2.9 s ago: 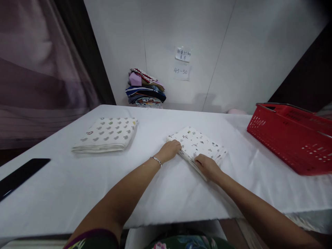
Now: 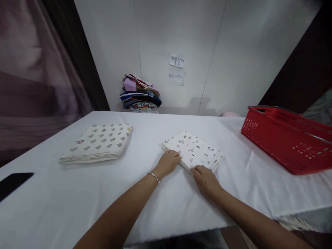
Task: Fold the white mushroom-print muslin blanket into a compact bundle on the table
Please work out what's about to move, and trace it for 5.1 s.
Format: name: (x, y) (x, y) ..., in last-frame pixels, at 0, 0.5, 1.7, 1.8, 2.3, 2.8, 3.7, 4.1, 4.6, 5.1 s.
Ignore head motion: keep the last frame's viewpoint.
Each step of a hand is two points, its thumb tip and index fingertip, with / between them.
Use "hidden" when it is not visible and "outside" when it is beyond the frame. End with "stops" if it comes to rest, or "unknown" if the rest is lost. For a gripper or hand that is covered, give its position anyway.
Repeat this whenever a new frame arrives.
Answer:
left hand: (179, 160)/(182, 160) (173, 150)/(173, 146) (177, 148)/(177, 143) (174, 146)/(172, 140) (171, 160)/(168, 150) (167, 159)/(164, 153) (172, 166)/(175, 164) (175, 166)/(177, 165) stops
right hand: (196, 175)/(191, 173) (200, 182)/(191, 174) (217, 165)/(219, 156) (216, 165)/(218, 157) (217, 158)/(219, 146) (210, 171)/(205, 166) (190, 169)/(185, 168) (190, 168)/(186, 167) (189, 169)/(185, 169) (189, 170)/(185, 169)

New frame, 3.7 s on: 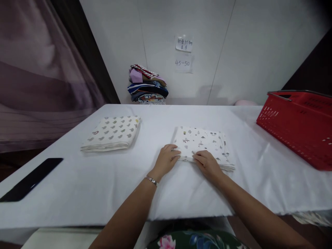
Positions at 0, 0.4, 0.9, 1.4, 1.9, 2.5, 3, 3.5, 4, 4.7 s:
left hand: (178, 156)/(182, 154) (181, 156)/(184, 155) (180, 156)/(183, 156) (180, 157)/(183, 157) (183, 159)/(187, 156) (183, 158)/(186, 158) (195, 162)/(199, 155) (192, 159)/(199, 157) (195, 160)/(198, 154) (190, 159)/(193, 156)
right hand: (196, 159)/(192, 158) (196, 158)/(192, 157) (195, 159)/(192, 159) (195, 160)/(191, 159) (195, 160)/(191, 160) (218, 165)/(214, 161) (221, 165)/(216, 161) (222, 165)/(217, 163) (219, 165)/(213, 159) (204, 162)/(197, 158)

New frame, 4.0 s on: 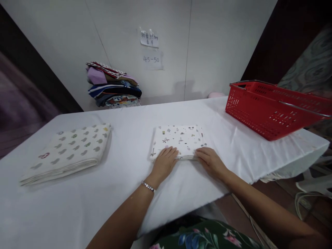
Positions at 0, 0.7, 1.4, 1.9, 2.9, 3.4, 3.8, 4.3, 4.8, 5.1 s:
white mushroom-print muslin blanket: (179, 142) (181, 143) (180, 143) (181, 143) (183, 147) (182, 146) (183, 145) (183, 145) (171, 108) (170, 130)
left hand: (177, 159)/(179, 152) (172, 159)/(174, 156) (155, 151)/(151, 146) (157, 152)/(152, 146) (161, 139)/(152, 128) (162, 137)/(157, 125) (162, 131)/(154, 129) (162, 134)/(152, 130) unknown
right hand: (199, 158)/(193, 154) (185, 159)/(179, 156) (201, 142)/(200, 135) (199, 142)/(202, 132) (193, 134)/(187, 126) (193, 130)/(191, 128) (195, 127)/(194, 123) (195, 132)/(197, 121) (192, 102)/(192, 90) (192, 131)/(191, 122)

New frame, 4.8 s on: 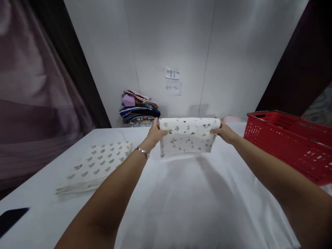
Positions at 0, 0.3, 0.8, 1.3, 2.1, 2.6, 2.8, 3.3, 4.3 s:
white mushroom-print muslin blanket: (189, 135) (187, 158) (186, 178) (183, 181) (183, 181) (184, 181) stops
right hand: (211, 132)/(210, 119) (209, 160)/(209, 150) (220, 187)/(212, 178) (189, 163)/(190, 153) (177, 166)/(179, 156) (179, 166)/(180, 156) (187, 166)/(189, 155) (201, 151)/(201, 152) (201, 153)/(200, 153)

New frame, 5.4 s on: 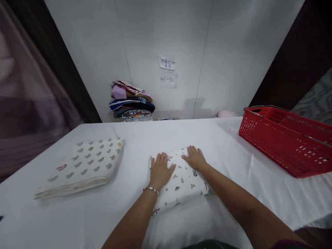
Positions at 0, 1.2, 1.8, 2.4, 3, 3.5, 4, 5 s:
white mushroom-print muslin blanket: (179, 178) (183, 176) (165, 173) (158, 172) (157, 171) (158, 172) stops
left hand: (174, 164)/(167, 155) (160, 164)/(151, 159) (148, 154)/(138, 149) (186, 160)/(185, 160) (189, 156)/(189, 159) (187, 155)/(189, 158) (191, 158)/(190, 157) (190, 166)/(191, 162)
right hand: (183, 156)/(187, 148) (200, 156)/(200, 149) (194, 176)/(197, 162) (193, 156)/(193, 157) (192, 154)/(191, 155) stops

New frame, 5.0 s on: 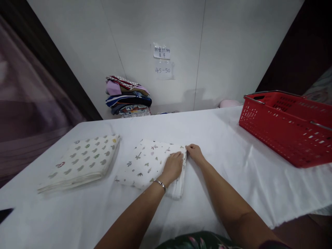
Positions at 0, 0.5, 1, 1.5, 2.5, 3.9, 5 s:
white mushroom-print muslin blanket: (153, 166) (153, 167) (155, 170) (156, 171) (157, 171) (163, 174) (166, 168)
left hand: (182, 160)/(185, 156) (183, 162)/(185, 155) (173, 170)/(169, 160) (148, 175)/(139, 166) (154, 148)/(148, 142) (143, 152)/(140, 151) (140, 144)/(133, 142)
right hand: (186, 146)/(187, 151) (182, 149)/(181, 142) (177, 157)/(176, 151) (176, 160)/(175, 151) (172, 200)/(162, 187) (184, 163)/(185, 159) (178, 160)/(183, 151)

